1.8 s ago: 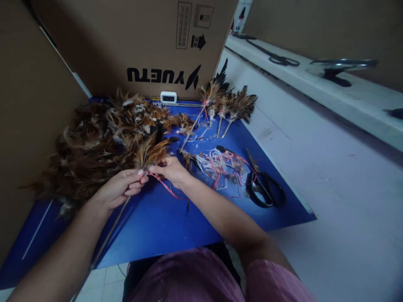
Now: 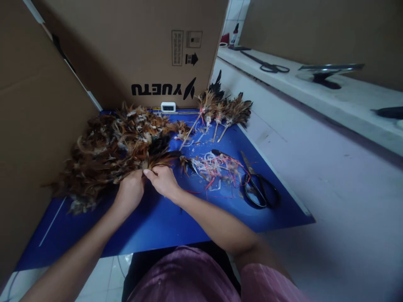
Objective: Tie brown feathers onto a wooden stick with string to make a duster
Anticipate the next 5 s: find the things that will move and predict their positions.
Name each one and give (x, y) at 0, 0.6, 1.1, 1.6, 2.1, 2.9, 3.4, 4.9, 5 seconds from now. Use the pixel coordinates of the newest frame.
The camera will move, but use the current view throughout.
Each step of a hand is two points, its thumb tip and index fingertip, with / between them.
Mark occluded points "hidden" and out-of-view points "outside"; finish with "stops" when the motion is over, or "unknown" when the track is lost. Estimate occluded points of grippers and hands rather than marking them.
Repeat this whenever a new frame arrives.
wooden stick with feather head: (144, 168) (148, 164) (149, 162) (149, 161) (148, 166) (152, 167) (150, 168) (147, 174) (148, 174)
pink string: hidden hidden hidden hidden (151, 162) (155, 165) (150, 164) hidden (169, 185)
left hand: (144, 176)/(145, 180) (148, 171)/(149, 175) (150, 168)/(149, 159) (150, 170)/(150, 161) (153, 167)/(152, 163) (159, 167)/(156, 172) (153, 166)/(155, 169) (156, 169)/(152, 179) (155, 169)/(152, 179)
right hand: (146, 171)/(153, 182) (150, 165)/(155, 177) (151, 161)/(157, 172) (150, 163)/(153, 172) (151, 161)/(153, 169) (154, 165)/(157, 172) (154, 163)/(155, 171) (139, 141)/(141, 139) (141, 140)/(142, 138)

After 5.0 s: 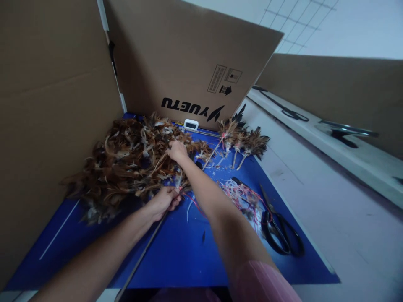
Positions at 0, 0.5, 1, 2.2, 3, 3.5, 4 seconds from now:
wooden stick with feather head: (176, 191) (179, 193) (182, 196) (182, 194) (180, 197) (178, 197) (175, 203)
black feather tuft: hidden (205, 146) (196, 172) (195, 167) hidden hidden hidden
left hand: (186, 188)/(179, 198) (186, 190)/(180, 198) (189, 192)/(186, 199) (188, 194)/(183, 199) (183, 193)/(180, 197) (184, 195)/(181, 198) (180, 195)/(177, 200)
right hand: (166, 151)/(167, 149) (194, 156)/(194, 158) (186, 190)/(188, 192) (197, 181)/(199, 177) (145, 180)/(145, 182) (152, 166)/(149, 165) (132, 188)/(129, 189)

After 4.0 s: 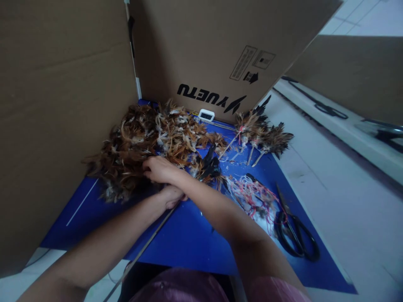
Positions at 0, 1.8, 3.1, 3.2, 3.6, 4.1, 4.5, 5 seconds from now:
wooden stick with feather head: (188, 191) (191, 184) (186, 191) (190, 184) (192, 184) (195, 183) stops
brown feather tuft with white string: hidden hidden hidden (132, 131) (197, 158) (217, 204) (213, 206) (221, 211)
left hand: (193, 185)/(190, 188) (197, 181)/(195, 187) (195, 185)/(190, 188) (196, 184)/(191, 188) (199, 184)/(194, 188) stops
right hand: (147, 173)/(144, 174) (142, 144)/(142, 143) (128, 138)/(125, 136) (134, 135)/(134, 134) (197, 158)/(194, 157) (233, 197)/(227, 193) (216, 203)/(210, 200) (232, 212)/(227, 212)

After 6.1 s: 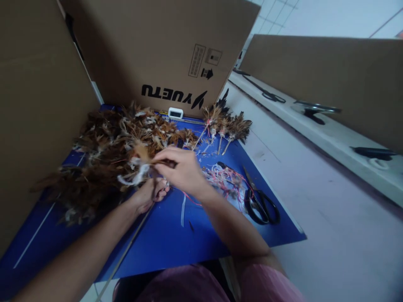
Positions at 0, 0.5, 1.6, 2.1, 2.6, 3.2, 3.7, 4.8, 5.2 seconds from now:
pink string: (191, 200) (191, 200) (191, 200) (191, 200) (191, 200) (191, 200) hidden (181, 184) (184, 187)
brown feather tuft: hidden hidden hidden (145, 145) (150, 143) (173, 172) (174, 170) hidden hidden
right hand: (158, 164)/(152, 164) (153, 129)/(148, 123) (154, 127)/(154, 123) (145, 144)/(149, 146) (144, 137)/(151, 141) (171, 178)/(173, 184) (168, 178)/(173, 183) (174, 183)/(173, 184) (175, 181)/(173, 184)

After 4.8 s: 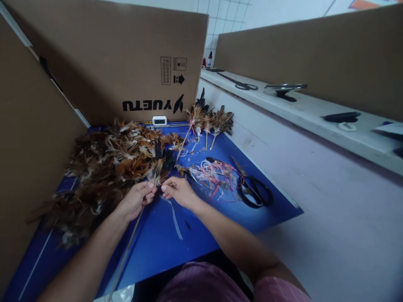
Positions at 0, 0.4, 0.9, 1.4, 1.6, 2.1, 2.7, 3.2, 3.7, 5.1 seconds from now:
wooden stick with feather head: (153, 185) (157, 185) (159, 183) (163, 177) (165, 177) (166, 176) (167, 178) (167, 175) (169, 174) (170, 179)
pink string: (162, 185) (161, 186) (161, 185) (163, 182) (165, 181) (166, 179) (166, 180) (167, 178) (168, 176) (167, 182)
left hand: (157, 183)/(155, 191) (162, 184)/(159, 192) (163, 187)/(161, 193) (163, 184)/(165, 180) (166, 184)/(166, 174) (170, 180)/(162, 170) (174, 179)/(175, 190) (169, 180)/(168, 182) (172, 181)/(169, 174) (176, 179)/(174, 187)
right hand: (163, 187)/(163, 188) (164, 185)/(163, 188) (167, 185)/(165, 190) (168, 182)/(167, 187) (169, 179)/(171, 187) (172, 176)/(172, 183) (172, 176)/(173, 183) (173, 176)/(171, 185) (175, 175)/(174, 181) (169, 180)/(170, 185)

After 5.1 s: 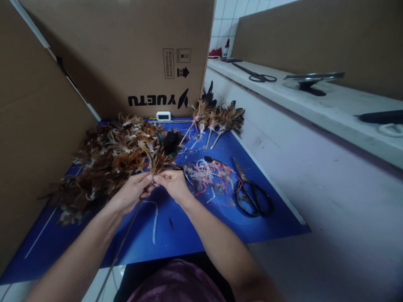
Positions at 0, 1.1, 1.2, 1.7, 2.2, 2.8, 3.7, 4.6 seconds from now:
wooden stick with feather head: (153, 175) (152, 175) (152, 175) (150, 180) (147, 178) stops
pink string: (154, 178) (150, 173) (149, 174) (146, 179) (140, 183) stops
brown feather tuft: hidden hidden hidden hidden hidden hidden (133, 130) (135, 140)
left hand: (157, 176)/(157, 184) (157, 175)/(156, 182) (156, 176)/(154, 182) (155, 179)/(152, 187) (149, 176)/(147, 182) (150, 177)/(145, 184) (149, 175)/(146, 181) (149, 177)/(147, 181)
right hand: (153, 176)/(155, 181) (155, 174)/(155, 182) (155, 176)/(153, 182) (156, 181)/(157, 187) (128, 134)/(127, 133) (123, 134)/(123, 129) (132, 126)/(131, 126) (134, 141)/(139, 139)

